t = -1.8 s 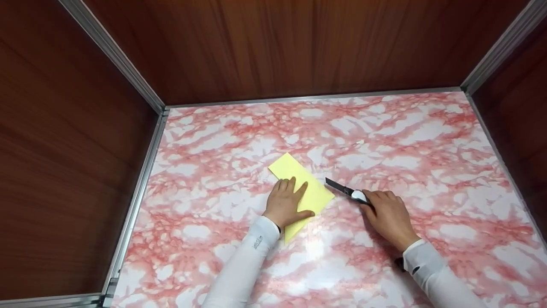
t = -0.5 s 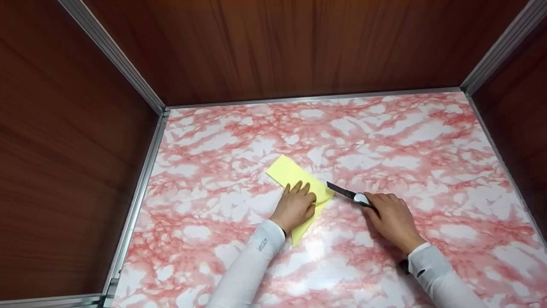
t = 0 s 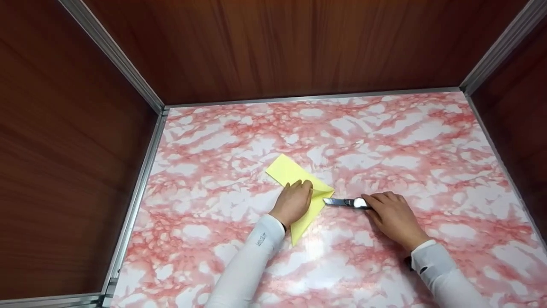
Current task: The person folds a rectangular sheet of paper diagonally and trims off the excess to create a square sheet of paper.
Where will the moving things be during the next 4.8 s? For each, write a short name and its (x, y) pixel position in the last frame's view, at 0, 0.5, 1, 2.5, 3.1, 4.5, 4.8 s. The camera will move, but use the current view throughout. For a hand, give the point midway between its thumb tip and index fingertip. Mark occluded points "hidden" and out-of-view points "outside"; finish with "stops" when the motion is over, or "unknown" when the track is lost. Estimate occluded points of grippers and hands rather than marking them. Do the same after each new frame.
black and silver utility knife: (362, 204) (357, 197) (355, 198) (355, 197) (352, 197) stops
right hand: (367, 201) (363, 194) (360, 195) (360, 194) (356, 195) stops

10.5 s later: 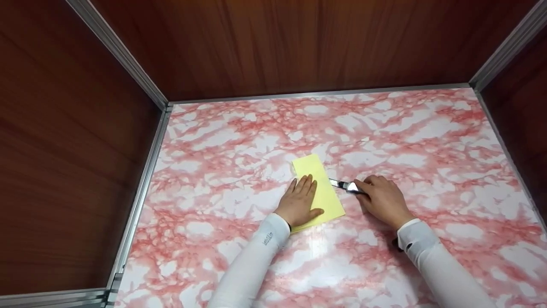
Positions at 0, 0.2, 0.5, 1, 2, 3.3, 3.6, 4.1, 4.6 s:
black and silver utility knife: (356, 189) (355, 189) (350, 188) (348, 185) (350, 183) (350, 175) (350, 175) (347, 174) (340, 171)
right hand: (358, 186) (358, 186) (354, 186) (351, 183) (353, 180) (353, 173) (354, 173) (349, 171) (343, 168)

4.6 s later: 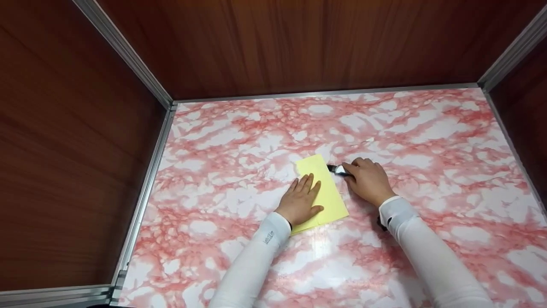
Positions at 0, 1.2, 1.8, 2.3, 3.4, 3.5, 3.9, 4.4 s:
black and silver utility knife: (344, 171) (349, 168) (344, 166) (343, 166) (368, 163) (375, 164) (400, 175) (401, 176)
right hand: (347, 169) (352, 166) (347, 163) (347, 162) (372, 160) (380, 161) (404, 172) (405, 173)

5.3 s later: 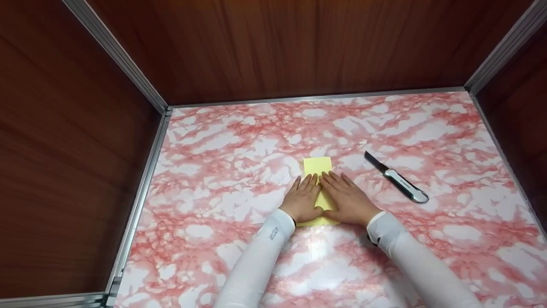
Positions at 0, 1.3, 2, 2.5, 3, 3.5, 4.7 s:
yellow paper sheet: (313, 201) (318, 200) (319, 200) (320, 200) (319, 200) (318, 194) (321, 187)
narrow yellow paper strip: (320, 188) (344, 189) (358, 191) (359, 191) stops
left hand: (325, 192) (318, 203) unknown
right hand: (326, 192) (342, 194) (361, 195) (350, 188) (336, 190) (335, 185) (343, 188)

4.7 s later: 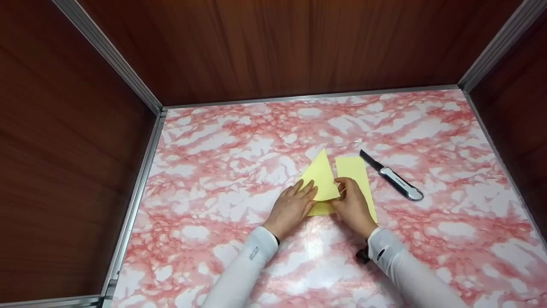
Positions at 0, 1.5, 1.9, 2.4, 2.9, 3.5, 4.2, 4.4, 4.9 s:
yellow paper sheet: (317, 186) (320, 187) (315, 185) (309, 189) (307, 196) stops
left hand: (321, 193) (297, 180) (284, 176) (278, 181) (277, 186) (276, 188) (276, 187) (275, 185) (302, 195)
right hand: (338, 187) (341, 172) (342, 174) (344, 181) (342, 189) (340, 189) (325, 181) stops

